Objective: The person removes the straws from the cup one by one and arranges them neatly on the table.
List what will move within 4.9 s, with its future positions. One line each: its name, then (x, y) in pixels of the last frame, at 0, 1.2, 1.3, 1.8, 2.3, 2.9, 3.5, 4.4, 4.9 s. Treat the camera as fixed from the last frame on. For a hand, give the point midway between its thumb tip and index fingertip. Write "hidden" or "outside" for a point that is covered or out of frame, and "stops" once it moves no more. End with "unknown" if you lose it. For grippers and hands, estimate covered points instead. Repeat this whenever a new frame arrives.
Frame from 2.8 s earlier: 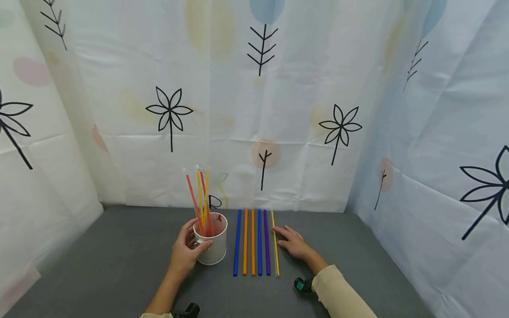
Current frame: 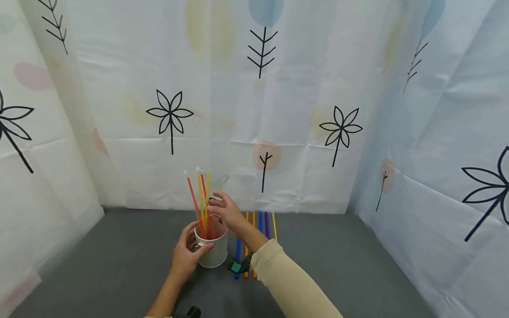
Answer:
thin red straw: (207, 206) (206, 205) (207, 205) (210, 205) (216, 205) (224, 198) (239, 181) (258, 187) (268, 201)
right hand: (208, 200) (200, 207) (200, 208) (203, 212) (211, 211) (217, 199) (234, 173) (258, 175) (268, 189)

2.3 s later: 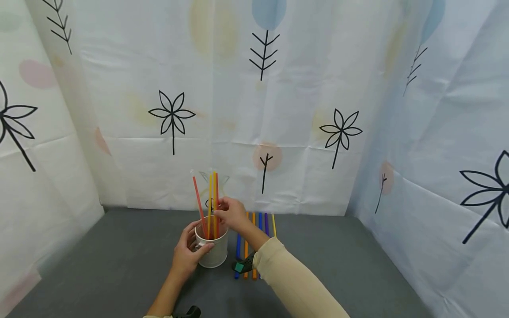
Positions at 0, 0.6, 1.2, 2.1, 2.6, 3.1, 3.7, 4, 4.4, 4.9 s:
thin red straw: (217, 205) (224, 199) (240, 182) (259, 188) (269, 202) (274, 215) (281, 225) (284, 230) (284, 235) (284, 238)
right hand: (211, 211) (218, 199) (235, 173) (258, 176) (268, 190) (273, 201) (281, 212) (283, 216) (282, 222) (281, 225)

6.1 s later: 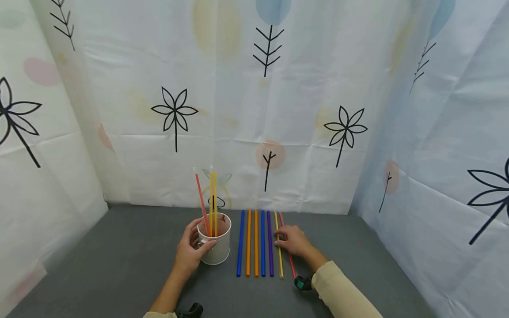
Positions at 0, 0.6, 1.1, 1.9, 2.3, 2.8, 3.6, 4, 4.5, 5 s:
thin yellow straw: (279, 245) (284, 245) (296, 244) (309, 245) stops
thin red straw: (288, 246) (292, 249) (301, 248) (315, 251) (316, 252) (315, 253) (316, 254) (316, 253) (315, 251) (314, 249)
right hand: (274, 240) (278, 242) (287, 241) (302, 242) (301, 240) (307, 243) (306, 246) (313, 248) (312, 245) (309, 236)

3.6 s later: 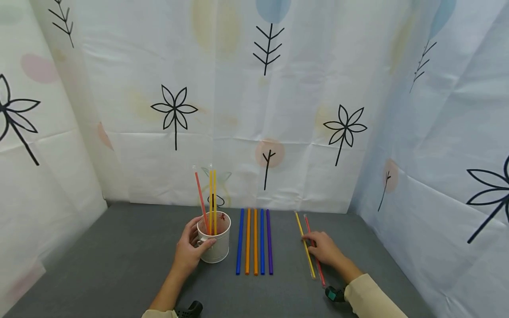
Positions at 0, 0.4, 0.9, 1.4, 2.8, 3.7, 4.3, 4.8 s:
right hand: (306, 244) (312, 247) (311, 243) (308, 234) (262, 195) (233, 203) (221, 202) (213, 201)

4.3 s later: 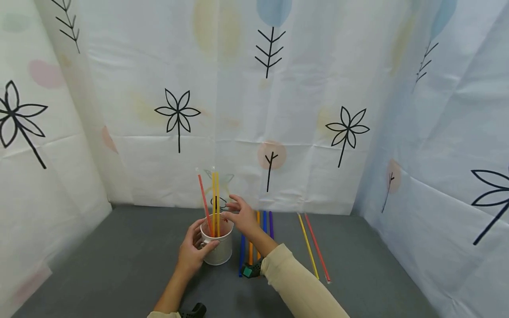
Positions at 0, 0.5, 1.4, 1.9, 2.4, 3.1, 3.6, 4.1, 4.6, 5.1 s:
thin yellow straw: (218, 205) (218, 205) (218, 205) (228, 199) (246, 186) (280, 178) (298, 202) (311, 219) (322, 232) (328, 240)
right hand: (224, 204) (216, 203) (216, 207) (225, 201) (246, 179) (279, 172) (296, 195) (309, 212) (320, 226) (325, 233)

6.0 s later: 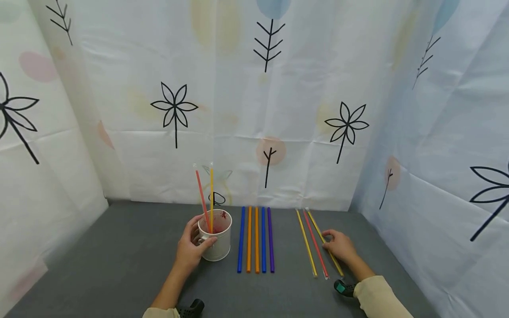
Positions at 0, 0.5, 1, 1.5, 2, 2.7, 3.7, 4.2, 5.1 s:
right hand: (323, 241) (322, 243) (323, 245) (321, 244) (323, 243) (323, 230) (273, 213) (243, 211) (220, 187)

